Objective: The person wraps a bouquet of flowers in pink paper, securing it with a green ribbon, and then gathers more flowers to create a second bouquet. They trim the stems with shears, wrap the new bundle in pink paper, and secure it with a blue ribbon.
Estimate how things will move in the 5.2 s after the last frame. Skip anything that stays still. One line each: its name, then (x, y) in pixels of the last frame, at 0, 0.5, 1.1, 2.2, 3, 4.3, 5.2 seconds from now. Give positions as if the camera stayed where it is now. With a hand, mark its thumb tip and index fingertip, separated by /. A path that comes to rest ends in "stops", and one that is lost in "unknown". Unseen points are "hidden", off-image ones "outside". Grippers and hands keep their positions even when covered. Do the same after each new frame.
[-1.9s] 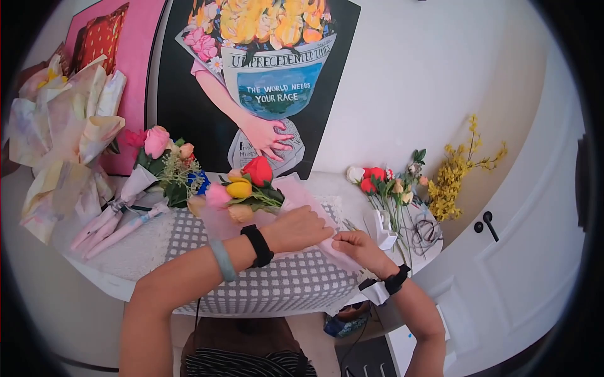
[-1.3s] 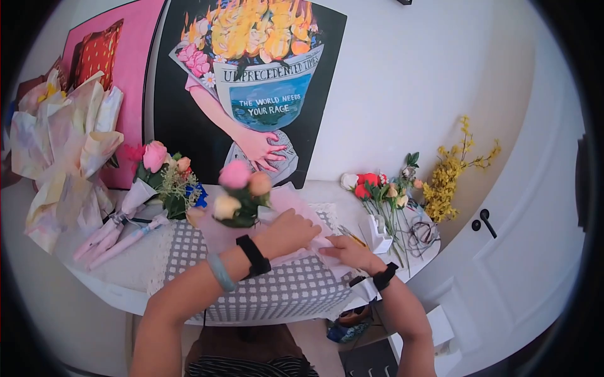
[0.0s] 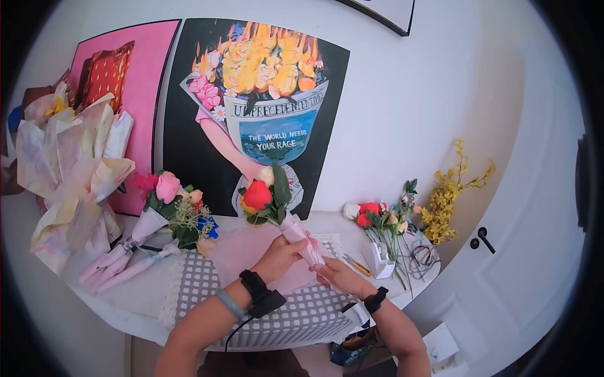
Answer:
rose and tulip bouquet in pink wrap: (280, 215) (283, 230) (279, 230) (286, 229) (275, 227) (288, 230) (283, 228)
light blue ribbon: hidden hidden (422, 245) (391, 211) (339, 243) (339, 243) (337, 252)
left hand: (304, 240)/(309, 235) (305, 246)/(306, 244) (296, 240)/(297, 234) (305, 245)/(307, 239) (299, 242)/(300, 238) (311, 255)/(311, 252) (309, 257)/(307, 249)
right hand: (315, 267)/(312, 273) (317, 273)/(321, 274) (423, 248)/(423, 249) (399, 195)/(390, 188) (308, 266)/(311, 247) (324, 276)/(316, 273) (343, 240)/(342, 239)

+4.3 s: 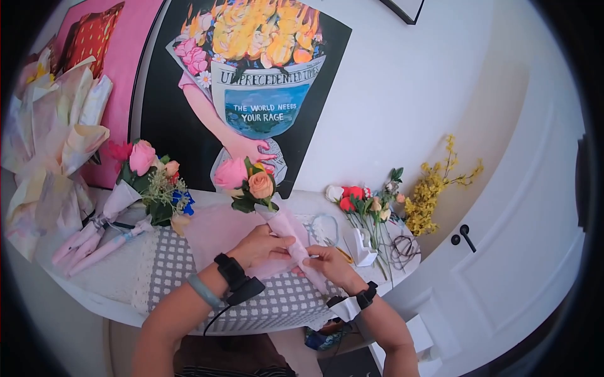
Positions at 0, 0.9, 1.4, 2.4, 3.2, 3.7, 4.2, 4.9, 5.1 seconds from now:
rose and tulip bouquet in pink wrap: (269, 209) (264, 207) (266, 211) (269, 213) (274, 215) (272, 213) (274, 215) stops
light blue ribbon: (324, 229) (319, 236) (296, 262) (291, 243) (295, 246) (295, 242) (301, 244) (304, 242) (300, 246)
right hand: (305, 262)/(297, 258) (326, 224)/(325, 222) (309, 254)/(304, 251) (308, 237)/(307, 234) (293, 257)/(284, 256) (296, 286)/(288, 275) (284, 280)/(285, 263) (316, 230)/(317, 232) (304, 244)/(303, 248)

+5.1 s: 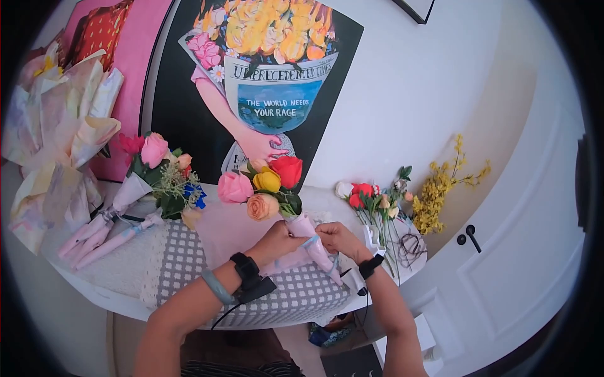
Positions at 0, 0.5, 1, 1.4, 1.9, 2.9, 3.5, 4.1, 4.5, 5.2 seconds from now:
rose and tulip bouquet in pink wrap: (288, 214) (287, 212) (284, 210) (282, 210) (283, 209) (283, 204) (276, 204) (291, 213) (291, 215) (284, 211)
light blue ribbon: (311, 241) (317, 236) (308, 239) (310, 238) (310, 235) (307, 234) (310, 228) (316, 244) (316, 247) (311, 239)
left hand: (311, 239)/(310, 234) (310, 235)/(307, 233) (308, 236)/(303, 234) (311, 234)/(308, 234) (310, 234)/(306, 229) (305, 226)/(304, 228) (304, 223)/(304, 225) (312, 237)/(311, 234) (313, 240)/(311, 240) (308, 230)/(305, 235)
right hand: (315, 239)/(314, 243) (342, 214)/(341, 213) (300, 286)/(300, 267) (298, 275)/(300, 252) (337, 251)/(340, 250) (337, 212)/(332, 210) (312, 259)/(308, 251) (332, 234)/(328, 234) (313, 242)/(308, 247) (307, 273)/(296, 261)

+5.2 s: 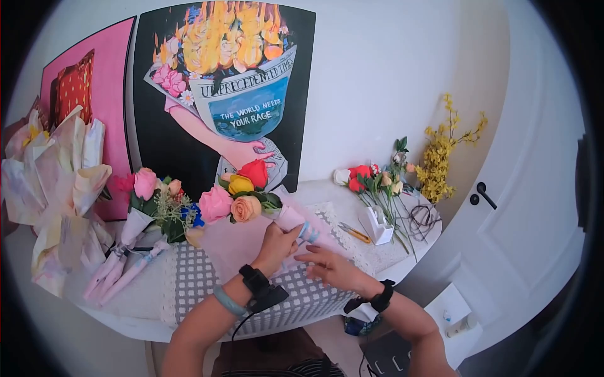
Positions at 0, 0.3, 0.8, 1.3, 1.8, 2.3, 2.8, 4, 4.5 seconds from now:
rose and tulip bouquet in pink wrap: (276, 211) (271, 209) (272, 210) (271, 208) (271, 216) (268, 213) (262, 213) stops
light blue ribbon: (308, 233) (305, 232) (306, 233) (299, 235) (299, 242) (300, 237) (294, 242) stops
left hand: (303, 225)/(301, 230) (299, 223)/(299, 228) (300, 225)/(297, 229) (299, 225)/(298, 229) (289, 240)/(287, 246) (299, 240)/(299, 242) (292, 239)/(292, 244) stops
right hand: (311, 268)/(298, 258) (302, 261)/(294, 249) (318, 255)/(318, 253) (304, 241)/(301, 239) (306, 229)/(303, 236) (302, 232)/(301, 234) (299, 240)/(287, 233) (302, 240)/(299, 236) (302, 244)/(301, 240)

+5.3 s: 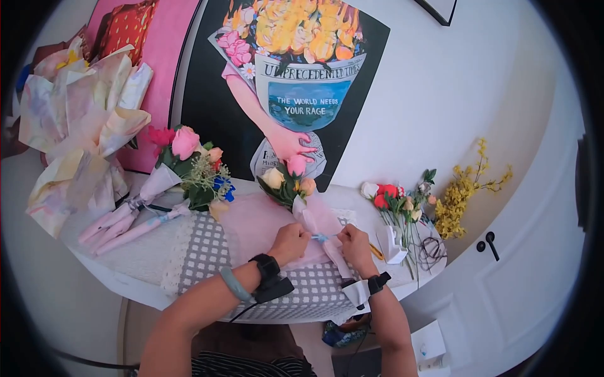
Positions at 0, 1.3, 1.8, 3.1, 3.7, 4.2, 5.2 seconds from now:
rose and tulip bouquet in pink wrap: (300, 205) (201, 202) (191, 214) (184, 217) (189, 235) (186, 210) (188, 228)
light blue ribbon: (320, 238) hidden (148, 231) hidden hidden hidden (147, 242)
pink wrapping paper sheets: (267, 224) (288, 230) (301, 228) (318, 242) (316, 244) (312, 239) (326, 237)
left hand: (310, 233)/(304, 241) (161, 236)/(166, 212) (152, 236)/(157, 217) (165, 250)/(154, 204) (184, 260)/(183, 220) (179, 224)/(174, 207) (282, 281)/(302, 248)
right hand: (340, 234)/(342, 236) (289, 277)/(286, 256) (339, 259)/(334, 257) (332, 269)/(333, 251) (332, 256)/(333, 246) (306, 286)/(303, 262) (306, 290)/(305, 267)

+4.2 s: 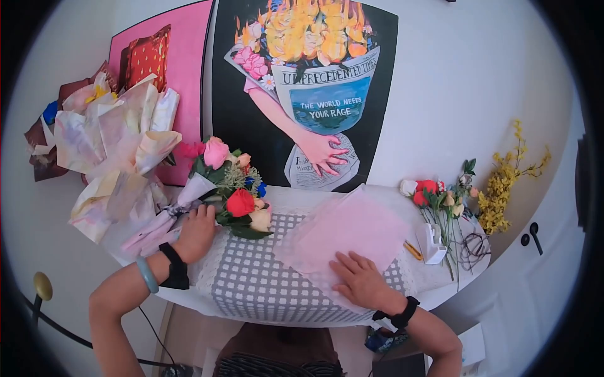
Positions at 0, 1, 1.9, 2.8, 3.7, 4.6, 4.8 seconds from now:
rose and tulip bouquet in pink wrap: (222, 217) (219, 232) stops
pink wrapping paper sheets: (343, 240) (355, 238) (343, 241) stops
pale yellow tulip stem: hidden hidden (462, 216) (340, 227) (334, 222) (350, 235) (353, 239)
yellow-handled shears: (412, 251) (412, 251) (412, 251) (412, 252) (408, 268) (408, 259) (408, 259)
left hand: (215, 230)/(210, 214) (305, 281)/(324, 248) (352, 271)/(357, 258) (355, 229)/(361, 247) (341, 215)/(344, 224) (362, 244)/(360, 245) (364, 250)/(363, 249)
right hand: (336, 287)/(333, 263) (335, 291)/(335, 269) (459, 244)/(456, 245) (414, 263)/(418, 259) (412, 278)/(416, 269) (417, 251)/(422, 251) (437, 220)/(437, 222)

